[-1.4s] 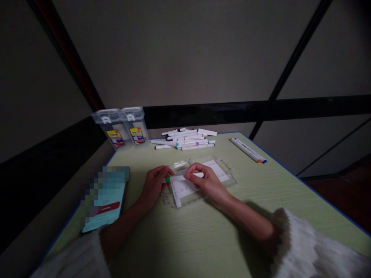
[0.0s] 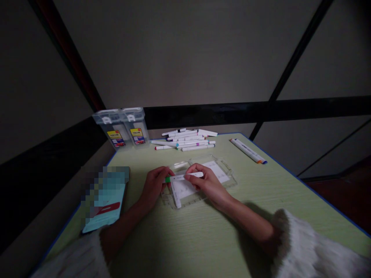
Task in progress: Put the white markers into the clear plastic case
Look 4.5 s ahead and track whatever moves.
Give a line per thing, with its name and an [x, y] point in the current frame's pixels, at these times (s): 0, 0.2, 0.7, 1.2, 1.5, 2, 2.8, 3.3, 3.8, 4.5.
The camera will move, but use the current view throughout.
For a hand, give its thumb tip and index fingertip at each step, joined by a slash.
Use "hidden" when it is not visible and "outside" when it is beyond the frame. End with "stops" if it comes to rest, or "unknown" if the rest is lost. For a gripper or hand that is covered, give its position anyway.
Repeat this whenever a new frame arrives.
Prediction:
white marker with green band: [182, 178] [182, 178] [183, 179] [182, 179] [182, 179] [182, 178] [172, 174] [173, 183] [174, 186] [176, 187]
left hand: [171, 168]/[174, 177] [172, 168]/[174, 178] [173, 170]/[174, 175] [174, 171]/[173, 174] [174, 171]/[173, 174] [173, 169]/[173, 172] [162, 163]/[159, 164] [166, 165]/[161, 165] [164, 166]/[166, 166] [166, 171]/[169, 169]
right hand: [185, 176]/[188, 177] [187, 170]/[190, 179] [188, 170]/[190, 179] [189, 174]/[188, 178] [189, 174]/[188, 178] [189, 171]/[190, 177] [186, 186]/[177, 179] [178, 208]/[176, 199] [178, 216]/[177, 204] [180, 216]/[181, 206]

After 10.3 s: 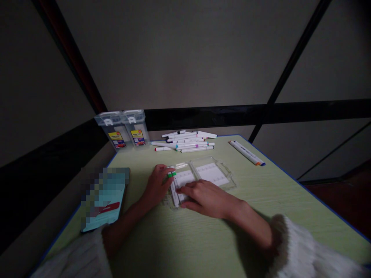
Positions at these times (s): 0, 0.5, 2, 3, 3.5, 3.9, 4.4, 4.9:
right hand: [182, 205]/[179, 197] [182, 205]/[179, 197] [182, 205]/[178, 196] [186, 191]/[182, 186] [199, 153]/[196, 150] [200, 149]/[198, 147] [202, 151]/[199, 149] [203, 154]/[200, 152]

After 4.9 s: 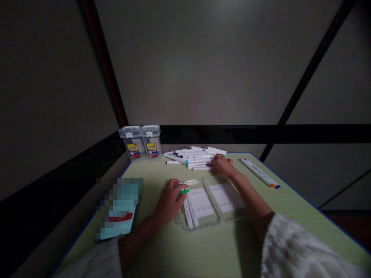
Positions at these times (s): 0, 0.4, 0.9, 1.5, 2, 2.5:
plain white marker: hidden hidden [205, 167] [197, 188] [198, 191] [199, 194]
left hand: [184, 194]/[189, 188] [184, 194]/[189, 187] [183, 195]/[187, 185] [186, 191]/[186, 180] [183, 188]/[184, 194] [178, 186]/[175, 202]
right hand: [213, 169]/[210, 167] [213, 170]/[210, 167] [211, 171]/[209, 168] [209, 194]/[206, 191] [210, 183]/[215, 191] [217, 178]/[216, 192]

